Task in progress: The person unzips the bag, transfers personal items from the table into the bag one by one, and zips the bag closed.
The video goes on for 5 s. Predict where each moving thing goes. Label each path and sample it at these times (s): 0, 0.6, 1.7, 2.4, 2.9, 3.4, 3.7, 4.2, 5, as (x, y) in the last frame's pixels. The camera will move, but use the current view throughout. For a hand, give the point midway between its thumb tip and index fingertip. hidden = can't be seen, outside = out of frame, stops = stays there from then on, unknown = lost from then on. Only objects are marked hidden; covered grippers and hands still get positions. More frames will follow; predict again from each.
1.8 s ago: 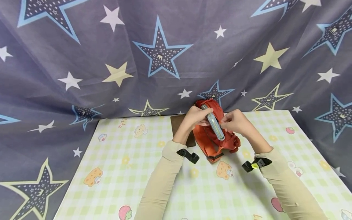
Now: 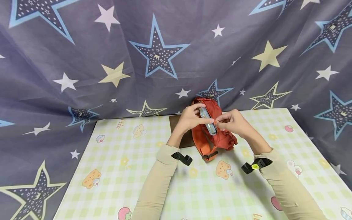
gray-blue zip wallet: (208, 120) (210, 121) (211, 120) (213, 121) (214, 120) (214, 120) (214, 118) stops
left hand: (204, 112) (205, 110) (206, 116) (207, 118) (211, 123) (212, 127) stops
right hand: (212, 124) (217, 127) (219, 131) (219, 128) (219, 126) (218, 125) (216, 122) (216, 122) (217, 120)

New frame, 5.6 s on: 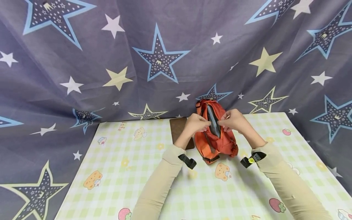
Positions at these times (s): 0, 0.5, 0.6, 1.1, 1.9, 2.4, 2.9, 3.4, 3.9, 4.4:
left hand: (205, 124) (180, 123) (178, 126) (172, 129) (171, 132) (172, 131) (172, 132) (171, 131) (172, 131) (174, 128)

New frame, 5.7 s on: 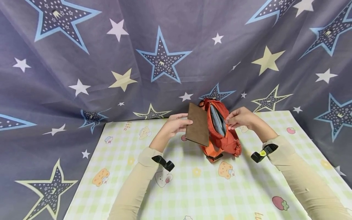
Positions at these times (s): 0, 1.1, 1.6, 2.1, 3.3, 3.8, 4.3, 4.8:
brown leather wallet: (197, 125) (213, 125) (214, 123) (214, 121) (219, 118) (217, 118) (219, 116) (224, 118)
left hand: (186, 118) (203, 119) (204, 118) (203, 122) (209, 119) (207, 120) (212, 121) (216, 122)
right hand: (220, 122) (222, 118) (220, 119) (221, 119) (226, 132) (224, 132) (222, 133) (228, 125)

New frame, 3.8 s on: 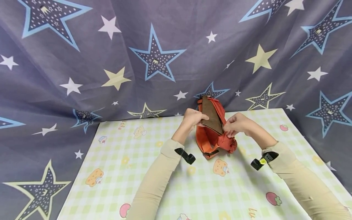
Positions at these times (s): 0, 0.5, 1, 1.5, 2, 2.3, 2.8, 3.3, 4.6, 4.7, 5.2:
brown leather wallet: (212, 116) (214, 114) (219, 116) (213, 116) (210, 117) (212, 120) (215, 122) (213, 122) (217, 127) stops
left hand: (201, 118) (207, 120) (211, 120) (208, 117) (206, 119) (208, 122) (210, 119) (206, 120) (213, 126) stops
right hand: (219, 131) (217, 131) (223, 124) (214, 113) (210, 113) (212, 112) (213, 111) (211, 110) (216, 125) (218, 130) (218, 136)

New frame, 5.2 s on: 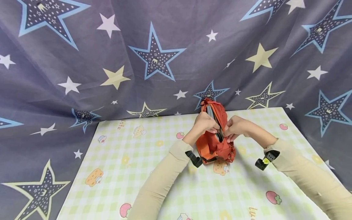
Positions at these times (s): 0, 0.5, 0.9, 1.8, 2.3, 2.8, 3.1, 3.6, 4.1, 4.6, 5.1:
left hand: (213, 127) (214, 125) (215, 126) (215, 123) (216, 125) (215, 125) (215, 125) (202, 114) (209, 113) (208, 115) (208, 117)
right hand: (219, 135) (219, 130) (219, 130) (219, 126) (219, 122) (218, 121) (218, 123) (218, 126) (216, 138) (219, 140) (219, 142)

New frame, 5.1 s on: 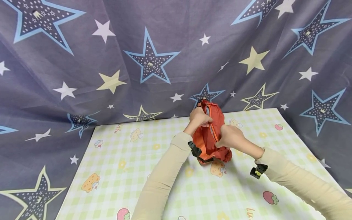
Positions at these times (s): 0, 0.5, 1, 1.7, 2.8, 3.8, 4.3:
orange-red waist bag: (212, 133) (212, 132) (209, 129) (206, 132) (205, 129) (201, 131) (201, 131)
left hand: (204, 119) (204, 116) (197, 115) (195, 120) (175, 115) (175, 116) (178, 115)
right hand: (215, 143) (223, 138) (222, 122) (219, 123) (217, 120) (176, 113) (179, 114)

